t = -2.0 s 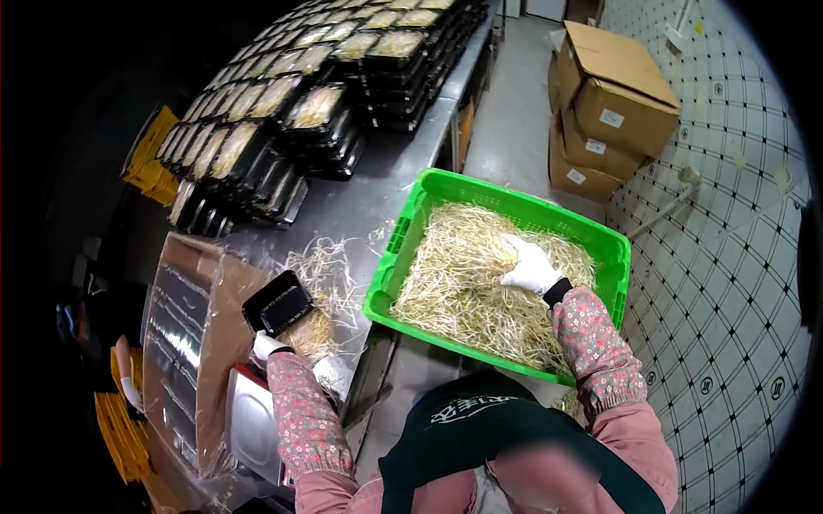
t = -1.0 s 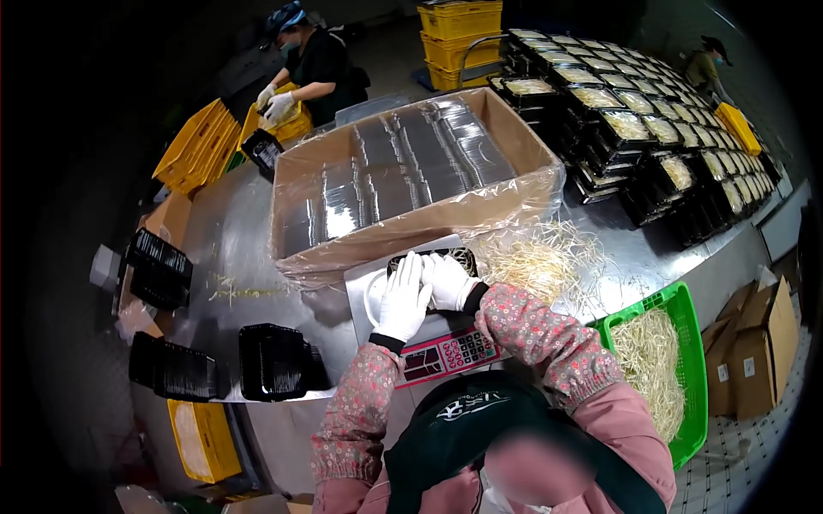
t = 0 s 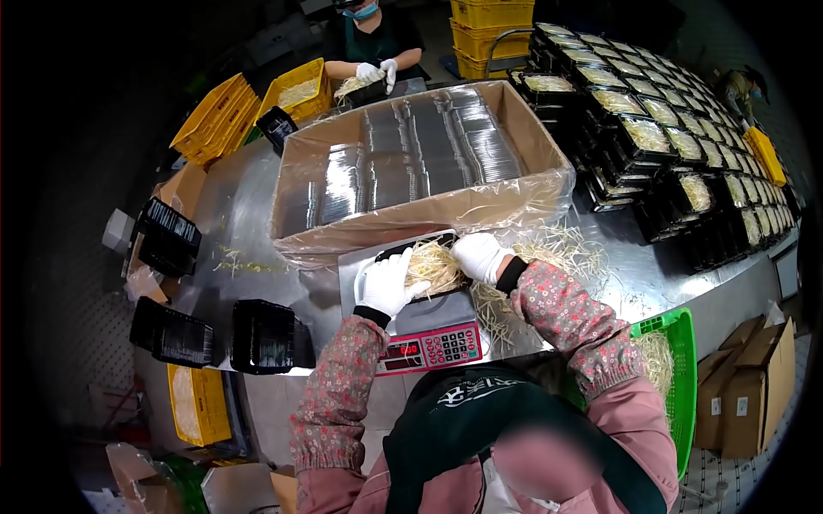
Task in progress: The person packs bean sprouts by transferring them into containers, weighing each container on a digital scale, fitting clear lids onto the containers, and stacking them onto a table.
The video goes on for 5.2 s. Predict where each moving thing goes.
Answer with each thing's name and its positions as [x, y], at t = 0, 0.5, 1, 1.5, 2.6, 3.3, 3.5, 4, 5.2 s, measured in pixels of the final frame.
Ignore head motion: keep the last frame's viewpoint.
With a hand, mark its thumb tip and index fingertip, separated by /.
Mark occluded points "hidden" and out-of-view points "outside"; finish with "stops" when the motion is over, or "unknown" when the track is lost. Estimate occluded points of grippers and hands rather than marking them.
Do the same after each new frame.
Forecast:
handful of bean sprouts: [431, 267] [424, 271] [420, 274] [420, 269] [410, 261] stops
loose heap of bean sprouts: [508, 289] [508, 289] [508, 289] [508, 289] [508, 289] [537, 269] [545, 260] [552, 264] [552, 261]
left hand: [426, 285]/[408, 250] [399, 298]/[366, 253] [431, 297]/[414, 250] [426, 285]/[412, 250] [491, 284]/[486, 232] [512, 279]/[508, 273] [503, 285]/[503, 276] [528, 310]/[536, 261] [513, 303]/[512, 272]
right hand: [461, 259]/[462, 258] [451, 224]/[449, 221] [422, 268]/[416, 242] [421, 258]/[422, 247] [554, 241]/[582, 202] [563, 273]/[561, 262] [588, 245]/[588, 241] [564, 296]/[570, 241] [549, 272]/[556, 236]

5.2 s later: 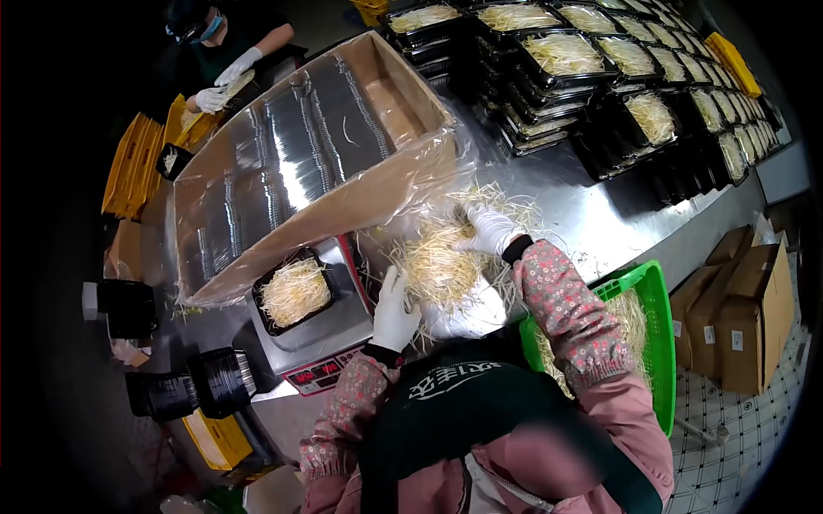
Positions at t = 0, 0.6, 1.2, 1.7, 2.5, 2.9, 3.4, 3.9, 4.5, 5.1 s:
handful of bean sprouts: [294, 292] [294, 292] [294, 292] [288, 297] [304, 297] [286, 309] [286, 309] [278, 315] [299, 300] [307, 295]
loose heap of bean sprouts: [440, 261] [414, 281] [398, 292] [295, 383] stops
left hand: [416, 305]/[406, 272] [407, 361]/[407, 338] [267, 347]/[252, 326] [269, 307]/[254, 285] [294, 308]/[284, 286] [252, 318]/[242, 297] [260, 332]/[241, 307] [263, 330]/[257, 321] [302, 320]/[280, 284] [311, 305]/[295, 274]
right hand: [458, 255]/[462, 206] [440, 265]/[445, 241] [427, 266]/[429, 233] [293, 303]/[271, 278] [335, 277]/[334, 267] [399, 248]/[396, 231] [314, 306]/[303, 253] [287, 333]/[260, 281] [330, 302]/[301, 258] [332, 283]/[335, 278]

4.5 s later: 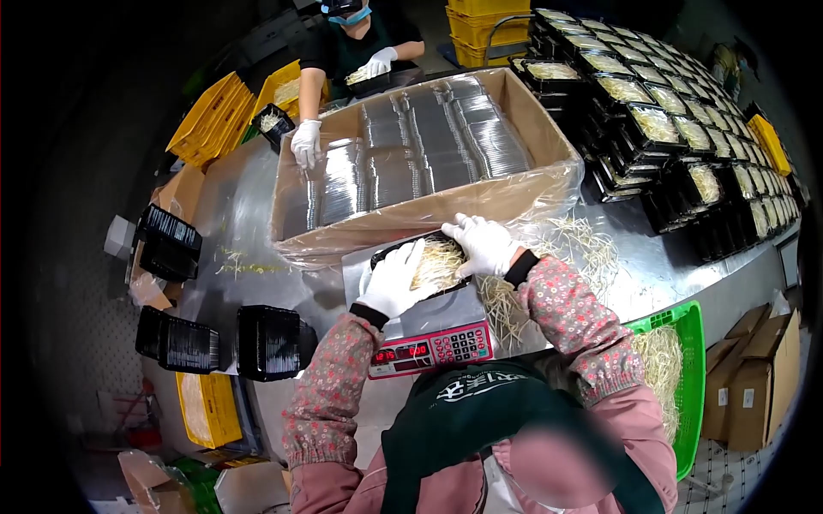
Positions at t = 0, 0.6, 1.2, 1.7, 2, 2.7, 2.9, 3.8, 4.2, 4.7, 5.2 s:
clear plastic lid: hidden hidden hidden hidden hidden [494, 142] [493, 144] [425, 266] [421, 270] [418, 271] [412, 266]
handful of bean sprouts: [431, 265] [435, 265] [419, 268] [430, 271] [436, 273] [425, 267] [425, 267] [425, 267] [423, 273] [421, 274] [414, 269]
left hand: [428, 285]/[419, 243] [438, 274]/[430, 241] [392, 300]/[358, 257] [427, 266]/[424, 245] [433, 269]/[423, 243] [415, 273]/[404, 249] [370, 276]/[366, 257] [396, 280]/[387, 257] [377, 269]/[379, 263] [386, 304]/[387, 303] [405, 298]/[422, 307]
right hand: [464, 272]/[448, 225] [476, 253]/[477, 251] [447, 252]/[437, 242] [409, 265]/[426, 240] [434, 240]/[437, 212] [503, 168]/[497, 160] [506, 165]/[502, 160] [464, 242]/[457, 226] [435, 236]/[442, 239] [459, 272]/[470, 268] [420, 249]/[440, 241]

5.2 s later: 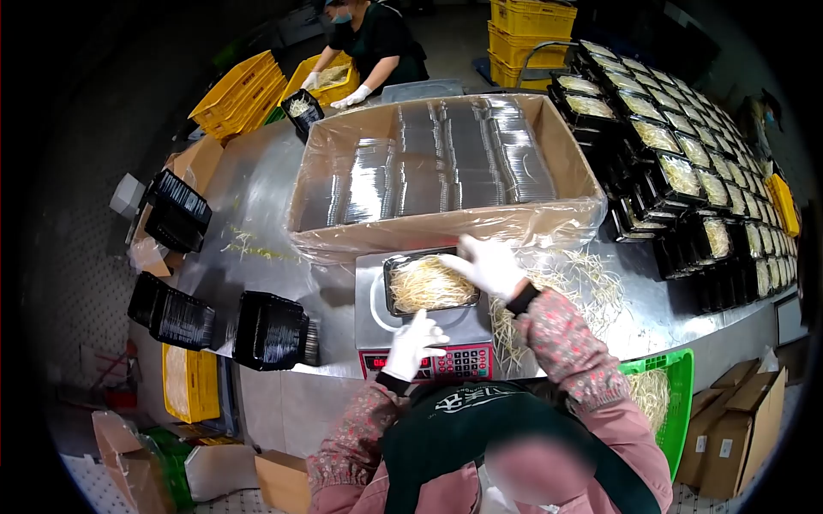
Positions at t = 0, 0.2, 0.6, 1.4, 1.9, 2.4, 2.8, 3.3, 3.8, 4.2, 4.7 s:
black plastic tray: [431, 283] [430, 279] [438, 287] [685, 300] stops
clear plastic lid: [431, 280] [430, 277] [438, 286] [687, 298] stops
black plastic tray: hidden hidden hidden hidden hidden [259, 330] [217, 322] [267, 235] [565, 266] [571, 280] [575, 287]
handful of bean sprouts: [431, 283] [419, 287] [436, 287] [686, 299] stops
left hand: [418, 310]/[433, 320] [433, 303]/[451, 307] [428, 304]/[435, 318] [519, 309]/[520, 309] [446, 293]/[437, 281] [277, 335]/[264, 335] [233, 330]/[232, 340] [284, 263]/[289, 264] [560, 296]/[570, 293] [602, 332]/[615, 318] [607, 477]/[611, 465]
right hand: [443, 265]/[462, 260] [392, 274]/[403, 240] [445, 268]/[448, 261] [684, 311]/[681, 312] [683, 317]/[692, 319] [639, 293]/[656, 278] [472, 330]/[474, 294] [453, 284]/[472, 251] [446, 389]/[442, 374] [612, 456]/[619, 442] [647, 472]/[647, 483]

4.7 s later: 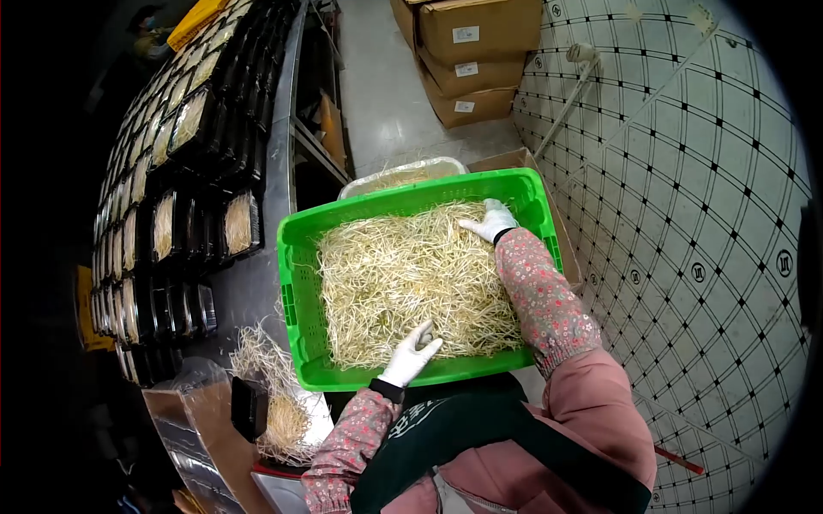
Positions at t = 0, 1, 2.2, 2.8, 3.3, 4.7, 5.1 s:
left hand: [438, 342]/[430, 321] [432, 280]/[436, 289] [380, 314]/[383, 309] [350, 311]/[373, 298] [347, 317]/[349, 305] [369, 342]/[378, 335] [383, 335]/[360, 279]
right hand: [461, 223]/[489, 198] [459, 241]/[481, 220] [448, 289]/[452, 266] [370, 313]/[379, 279] [421, 281]/[432, 253] [384, 284]/[393, 238] [399, 326]/[363, 282]

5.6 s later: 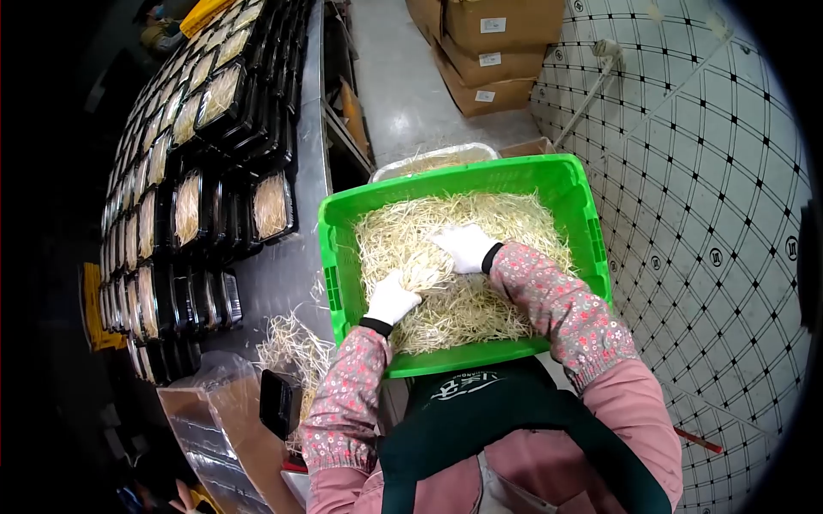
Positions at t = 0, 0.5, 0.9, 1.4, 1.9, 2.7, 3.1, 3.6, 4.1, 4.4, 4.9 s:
black plastic tray: [280, 403] [280, 403] [280, 403] [280, 403] [280, 403] [280, 403] [278, 400] [248, 464] outside outside outside
handful of bean sprouts: hidden hidden hidden hidden [423, 266] [431, 262] [433, 280] [312, 355] outside [312, 513] [309, 507]
left hand: [420, 294]/[408, 274] [426, 336]/[427, 284] [439, 288]/[423, 253] [419, 312]/[422, 279] [370, 332]/[364, 312] [260, 433]/[254, 443] [279, 424]/[281, 420] [255, 464]/[240, 468] outside outside [317, 512]/outside
right hand: [448, 261]/[430, 233] [452, 285]/[424, 239] [473, 267]/[456, 236] [462, 243]/[459, 225] [416, 291]/[428, 236] [447, 284]/[442, 225] [451, 300]/[441, 251] [342, 355]/[309, 326] outside outside [305, 494]/[301, 491]

